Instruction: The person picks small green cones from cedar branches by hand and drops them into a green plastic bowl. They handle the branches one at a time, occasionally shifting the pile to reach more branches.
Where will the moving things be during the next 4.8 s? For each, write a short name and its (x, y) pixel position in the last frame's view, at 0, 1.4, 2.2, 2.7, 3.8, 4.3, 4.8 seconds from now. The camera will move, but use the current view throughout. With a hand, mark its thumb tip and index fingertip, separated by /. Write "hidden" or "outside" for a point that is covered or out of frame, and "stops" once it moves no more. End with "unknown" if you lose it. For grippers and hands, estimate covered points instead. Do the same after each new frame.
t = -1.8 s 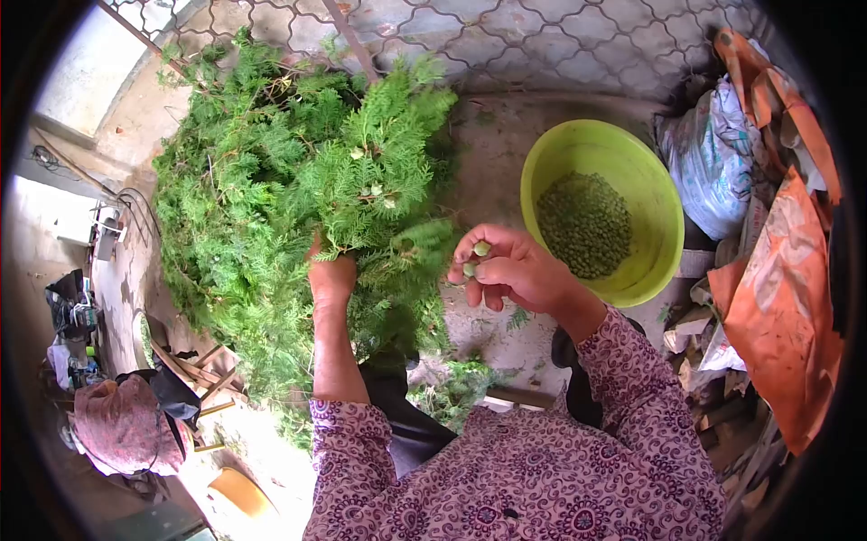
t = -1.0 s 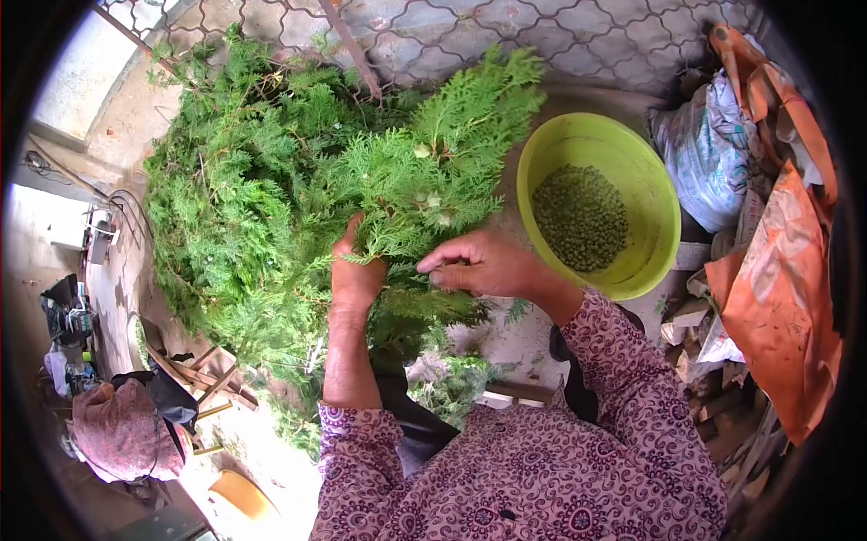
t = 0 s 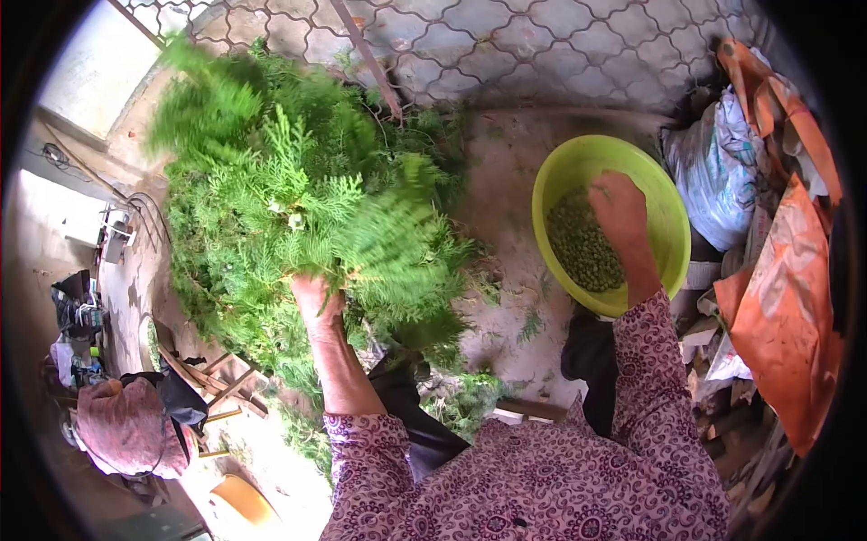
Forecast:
leafy cedar branch with cones: (318, 216) (407, 231) (438, 242) (438, 253) (456, 266) stops
left hand: (329, 276)/(327, 271) (388, 254)/(400, 235) (365, 239)/(356, 227) (479, 292)/(470, 275) (477, 278)/(470, 280) (474, 280)/(473, 274) (481, 280)/(480, 272)
right hand: (600, 186)/(602, 175) (462, 309)/(457, 278) (463, 298)/(458, 266) (466, 300)/(460, 276) (501, 230)/(497, 207) (487, 236)/(492, 231) (493, 231)/(487, 229)

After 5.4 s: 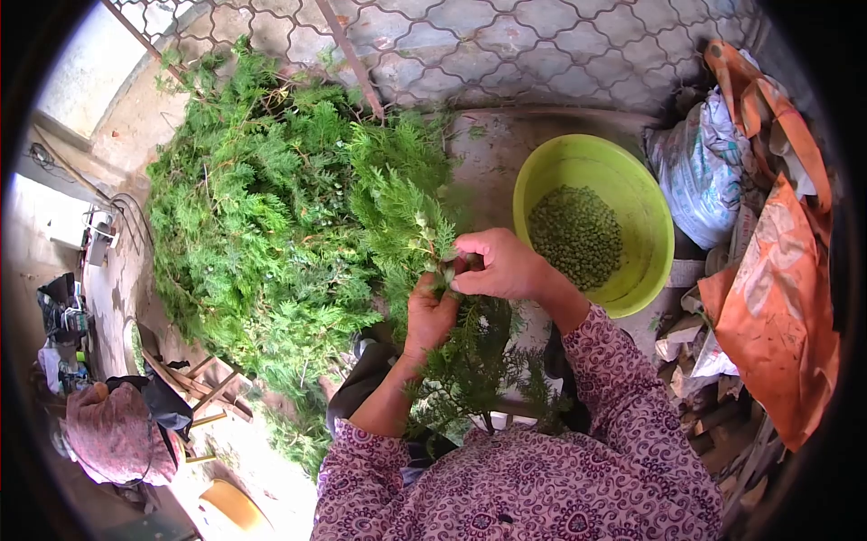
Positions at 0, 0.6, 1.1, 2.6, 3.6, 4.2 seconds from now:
left hand: (458, 285)/(456, 268) (453, 284)/(454, 279) (449, 280)/(451, 274) (460, 285)/(466, 278) (446, 266)/(451, 266) (454, 272)/(460, 260)
right hand: (457, 283)/(464, 273) (452, 266)/(458, 265) (465, 266)/(458, 260) (465, 268)/(470, 274) (464, 262)/(458, 242) (465, 253)/(468, 253)

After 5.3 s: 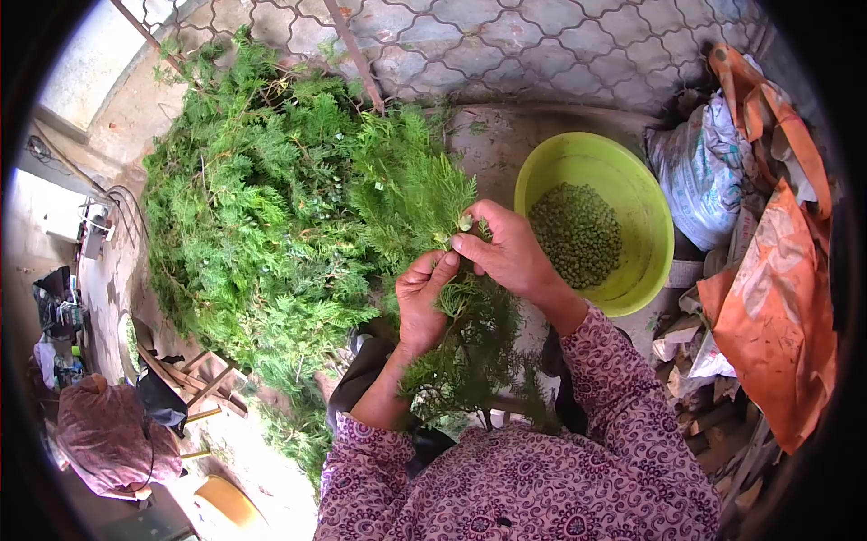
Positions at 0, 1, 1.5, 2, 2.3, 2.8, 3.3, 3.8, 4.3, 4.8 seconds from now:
leafy cedar branch with cones: (439, 254) (434, 256) (433, 256) (436, 254) (430, 254) (425, 255) (433, 256) (415, 253) (412, 252) (424, 265)
left hand: (450, 259)/(458, 259) (429, 253)/(438, 263) (431, 254)/(440, 259) (449, 257)/(452, 267) (444, 262)/(444, 276) (453, 263)/(459, 263) (449, 264)/(452, 260) (370, 257)/(394, 244) (378, 259)/(383, 246) (466, 295)/(455, 267)
right hand: (459, 237)/(466, 229) (446, 254)/(444, 248) (488, 214)/(480, 210) (460, 231)/(461, 235) (500, 187)/(497, 188) (460, 254)/(447, 233) (505, 191)/(500, 192) (568, 174)/(567, 167) (472, 276)/(462, 264) (466, 284)/(461, 271)

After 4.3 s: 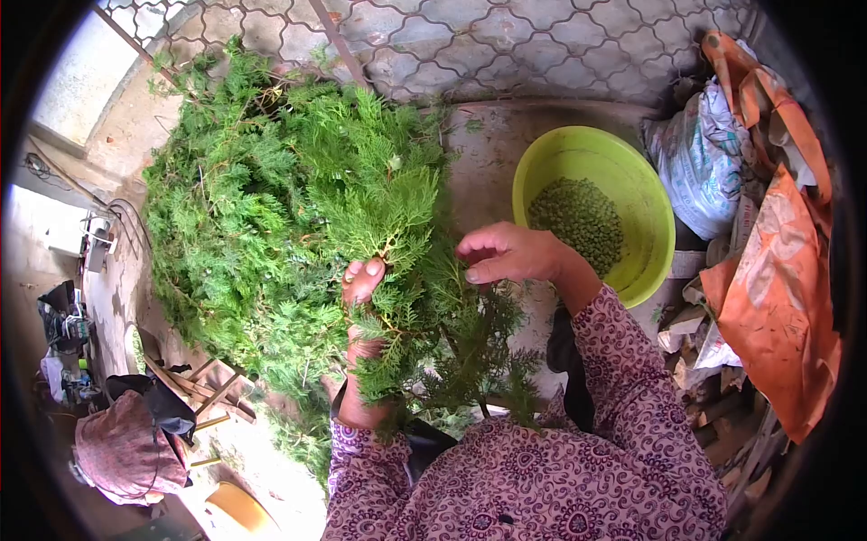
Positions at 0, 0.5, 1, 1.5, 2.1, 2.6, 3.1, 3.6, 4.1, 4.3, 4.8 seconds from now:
leafy cedar branch with cones: (409, 254) (421, 266) (426, 270) (427, 259) (424, 261) (460, 202) (455, 162) (419, 191) (394, 202) (383, 218) (408, 233)
left hand: (376, 262)/(381, 249) (464, 295)/(452, 268) (456, 306)/(451, 281) (445, 291)/(446, 274) (490, 326)/(501, 316) (490, 354)/(499, 284) (448, 283)/(441, 269) (456, 279)/(415, 224) (432, 277)/(429, 268) (416, 273)/(412, 261) (428, 265)/(426, 273)
right hand: (469, 275)/(459, 264) (463, 284)/(458, 271) (540, 173)/(540, 166) (449, 269)/(449, 264) (434, 280)/(441, 272) (467, 202)/(470, 198) (469, 234)/(467, 202) (443, 271)/(439, 230) (449, 283)/(437, 255) (467, 222)/(468, 212) (452, 278)/(456, 254)

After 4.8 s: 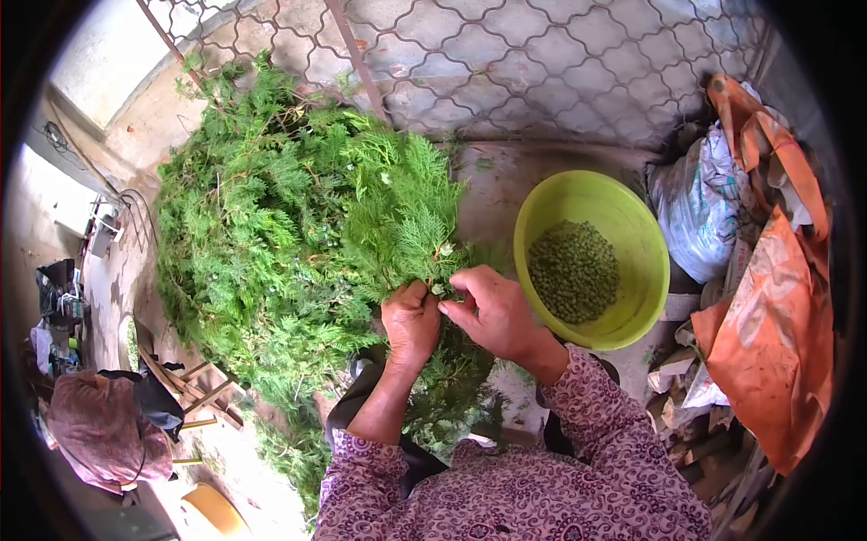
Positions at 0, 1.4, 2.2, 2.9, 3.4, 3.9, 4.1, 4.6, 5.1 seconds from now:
leafy cedar branch with cones: (413, 264) (429, 262) (429, 264) (436, 238) (440, 244) (446, 250) (444, 251) (439, 257) (423, 256)
left hand: (430, 295)/(427, 302) (434, 309)/(435, 310) (430, 310)/(432, 280) (391, 281)/(423, 283) (388, 276)/(427, 276) (411, 279)/(435, 272) (411, 280)/(433, 272) (416, 288)/(429, 283) (390, 277)/(412, 268)
right hand: (450, 308)/(456, 287) (460, 272)/(474, 262) (576, 229)/(586, 205) (414, 391)/(398, 338) (435, 358)/(427, 295) (476, 267)/(476, 241) (477, 271)/(479, 250) (514, 225)/(512, 218) (429, 338)/(432, 320)

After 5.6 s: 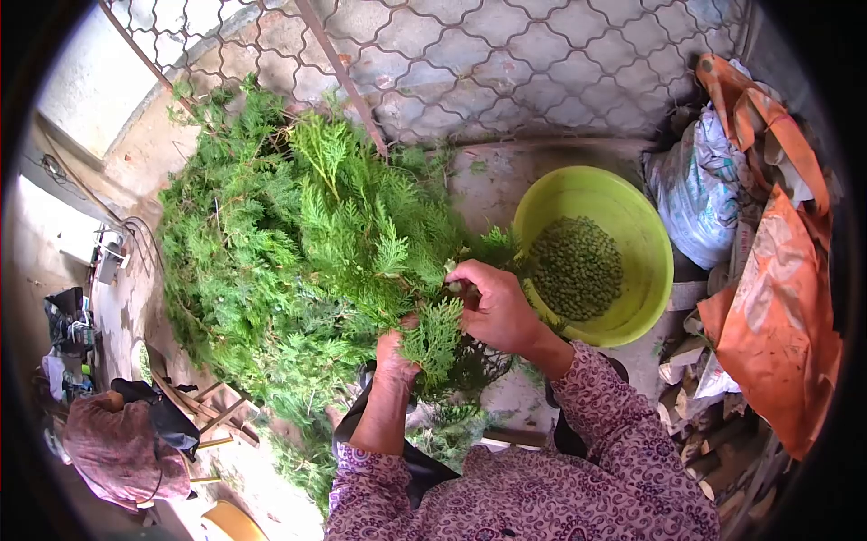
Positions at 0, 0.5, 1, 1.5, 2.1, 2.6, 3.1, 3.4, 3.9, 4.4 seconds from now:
leafy cedar branch with cones: (400, 264) (415, 275) (399, 279) (396, 284) (398, 287) (408, 285) (375, 289) (375, 272) (383, 264) (395, 269)
left hand: (410, 311)/(421, 300) (421, 309)/(408, 292) (370, 305)/(389, 293) (370, 307)/(391, 296) (369, 308)/(388, 300) (380, 308)/(394, 297) (350, 312)/(362, 297) (336, 305)/(356, 289) (367, 296)/(387, 284) (309, 289)/(303, 285)
right hand: (448, 304)/(453, 281) (516, 252)/(511, 255) (487, 291)/(492, 271) (456, 294)/(463, 266) (460, 290)/(459, 278) (475, 294)/(467, 291) (577, 218)/(572, 211) (580, 215)/(582, 206) (454, 327)/(454, 317) (448, 309)/(469, 300)

